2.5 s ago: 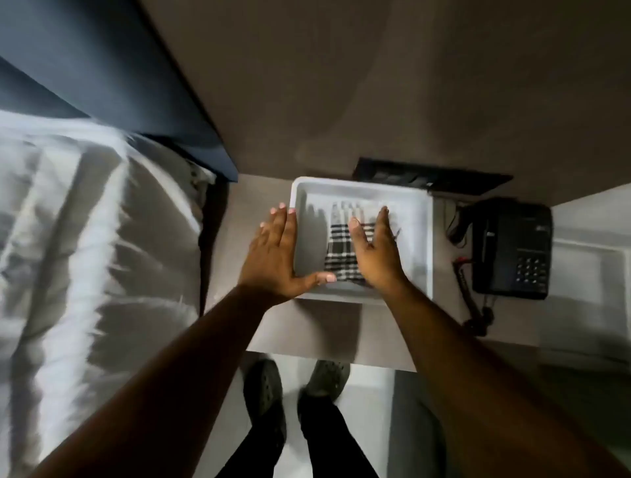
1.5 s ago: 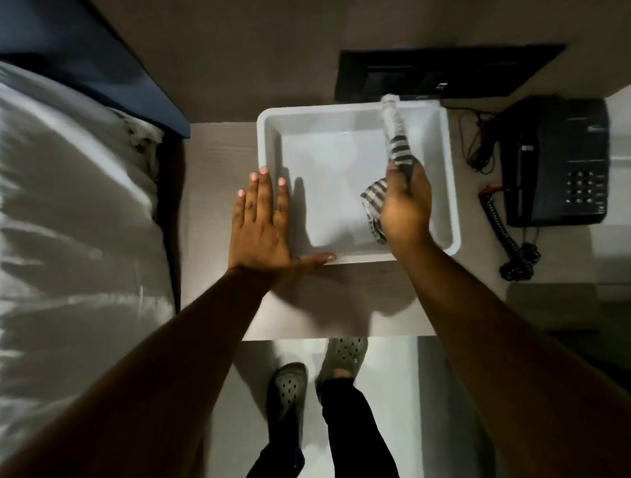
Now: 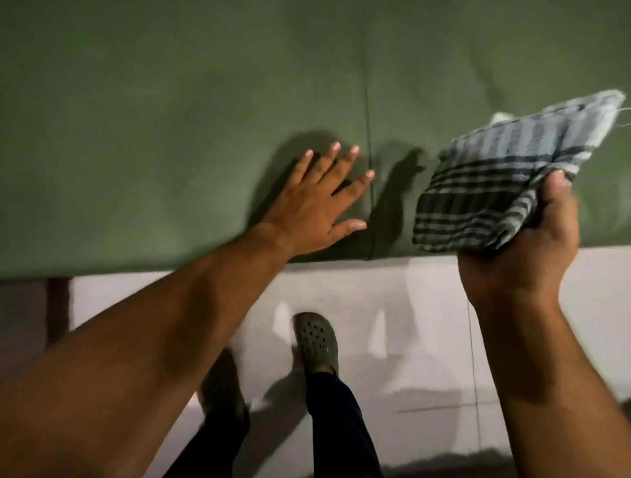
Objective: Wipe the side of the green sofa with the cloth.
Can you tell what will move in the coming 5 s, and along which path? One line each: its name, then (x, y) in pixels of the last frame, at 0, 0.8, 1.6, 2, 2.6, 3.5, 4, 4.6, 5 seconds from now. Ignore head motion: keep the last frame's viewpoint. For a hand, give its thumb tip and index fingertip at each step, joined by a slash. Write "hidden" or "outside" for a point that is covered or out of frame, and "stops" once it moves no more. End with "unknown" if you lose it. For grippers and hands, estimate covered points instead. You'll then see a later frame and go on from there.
black and white checkered cloth: (508, 177) (538, 337) (566, 306) (556, 246) (519, 250) (584, 252) (521, 258) (487, 258) (463, 250)
left hand: (362, 221)/(368, 170) (535, 253)/(578, 226) (618, 254)/outside (611, 247)/outside (617, 251)/outside (611, 251)/outside (616, 251)/outside (541, 257)/(595, 223) (539, 255)/(598, 223)
right hand: (539, 175)/(500, 151) (575, 350)/(554, 324) (578, 310)/(560, 298) (576, 245)/(572, 247) (536, 251)/(527, 256) (586, 248)/(607, 258) (529, 256)/(533, 260) (488, 248)/(500, 258) (472, 253)/(466, 253)

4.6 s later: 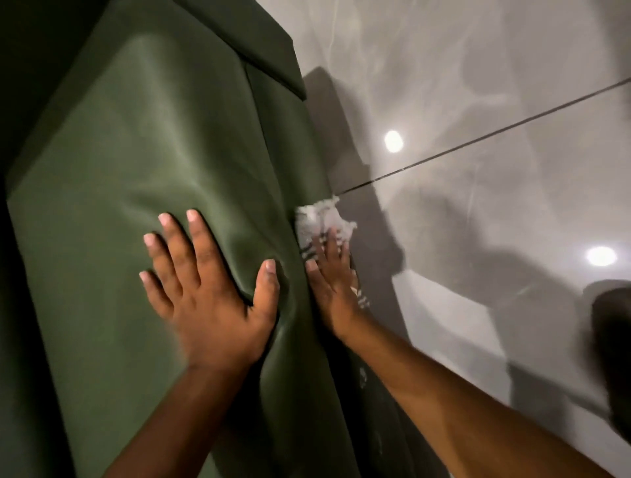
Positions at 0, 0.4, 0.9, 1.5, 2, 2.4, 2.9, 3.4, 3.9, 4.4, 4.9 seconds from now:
black and white checkered cloth: (326, 244) (342, 229) (321, 201) (369, 355) (378, 331) (345, 288) (402, 437) (345, 317) (365, 404) (347, 329) (319, 228)
left hand: (266, 261)/(187, 215) (267, 259)/(184, 214) (266, 254)/(186, 214) (314, 386)/(233, 329) (314, 378)/(230, 333) (313, 373)/(232, 330) outside/(237, 466) outside/(230, 472) outside/(238, 458) (249, 262)/(187, 194) (259, 261)/(179, 195)
right hand: (309, 260)/(321, 227) (338, 228)/(347, 218) (310, 208)/(325, 181) (354, 367)/(368, 333) (372, 339)/(375, 321) (336, 299)/(342, 270) (396, 450)/(406, 419) (343, 332)/(343, 302) (357, 434)/(355, 404) (331, 353)/(335, 314) (305, 249)/(313, 215)

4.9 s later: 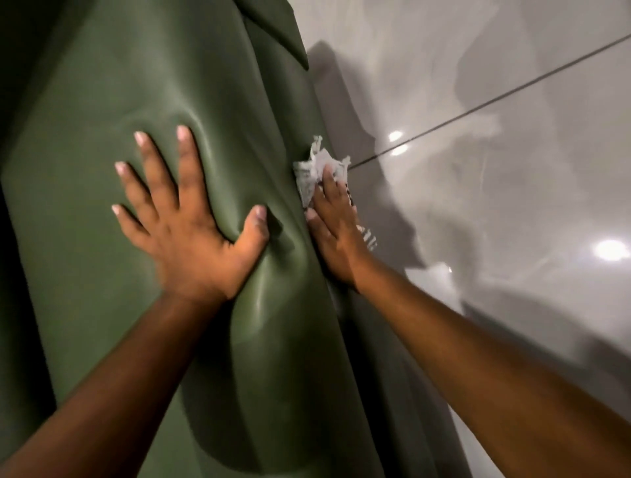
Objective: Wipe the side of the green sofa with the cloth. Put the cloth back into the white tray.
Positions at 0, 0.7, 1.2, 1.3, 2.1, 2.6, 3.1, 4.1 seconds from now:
black and white checkered cloth: (325, 189) (295, 68) (368, 266) (384, 308) hidden hidden hidden hidden
left hand: (263, 206)/(175, 132) (264, 200)/(179, 137) (265, 205)/(186, 138) (266, 212)/(188, 142) outside unknown
right hand: (312, 211)/(319, 177) (287, 71)/(296, 57) (364, 259)/(358, 254) (380, 294)/(367, 297) unknown

